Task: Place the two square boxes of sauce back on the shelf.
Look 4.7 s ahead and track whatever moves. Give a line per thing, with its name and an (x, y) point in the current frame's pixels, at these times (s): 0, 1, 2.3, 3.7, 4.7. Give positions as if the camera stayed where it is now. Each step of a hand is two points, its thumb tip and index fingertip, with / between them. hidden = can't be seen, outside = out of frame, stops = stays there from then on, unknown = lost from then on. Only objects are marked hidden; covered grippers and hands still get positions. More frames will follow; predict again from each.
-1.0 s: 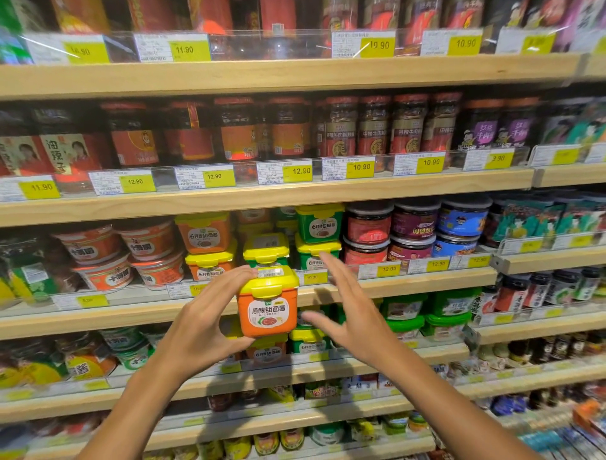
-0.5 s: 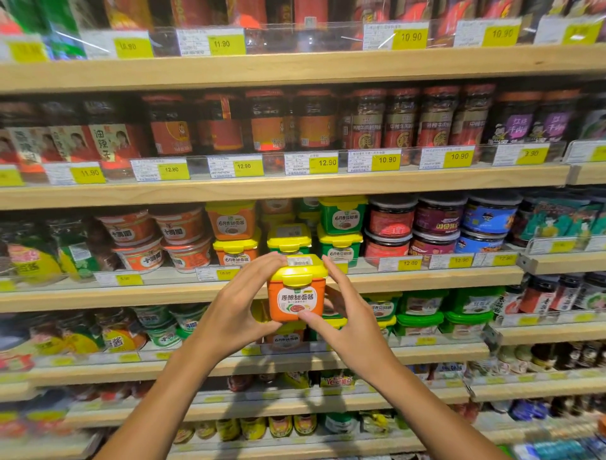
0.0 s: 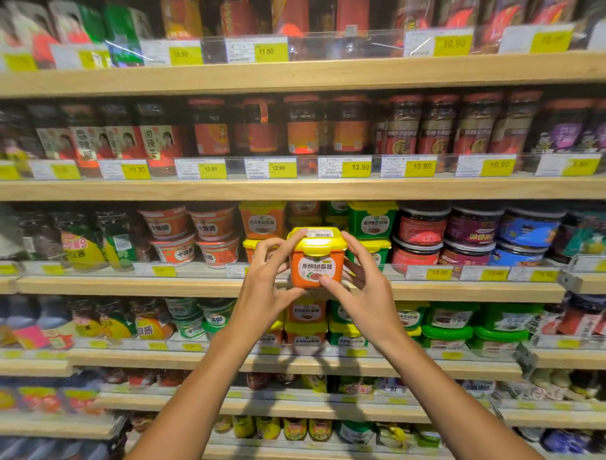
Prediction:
orange square sauce box with yellow lid: (318, 258) (312, 226) stops
left hand: (309, 289)/(302, 230) (303, 259)/(289, 216) (289, 269)/(291, 231) (305, 165)/(310, 141) (262, 157)/(262, 137)
right hand: (321, 280)/(341, 233) (314, 239)/(335, 207) (325, 260)/(338, 225) (336, 154)/(342, 131) (302, 152)/(306, 131)

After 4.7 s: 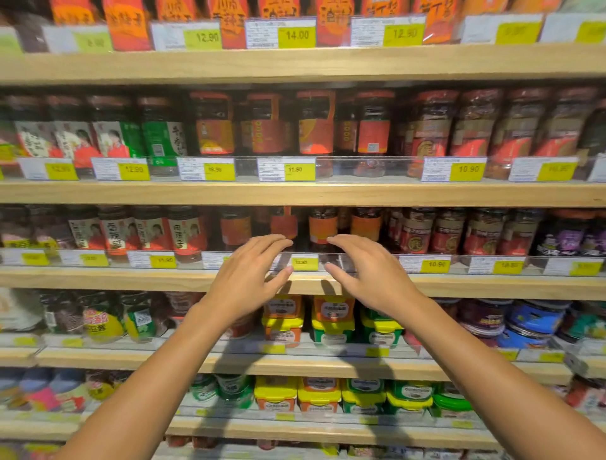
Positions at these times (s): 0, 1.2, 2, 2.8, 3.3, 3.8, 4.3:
left hand: (290, 266)/(288, 241) (226, 248)/(233, 233) (268, 154)/(269, 128) (282, 160)/(279, 139) (276, 168)/(271, 133) (328, 174)/(331, 145) (233, 163)/(234, 146)
right hand: (328, 263)/(330, 236) (264, 247)/(270, 228) (290, 160)/(301, 138) (281, 157)/(300, 141) (298, 160)/(316, 140) (346, 164)/(363, 152) (275, 169)/(287, 147)

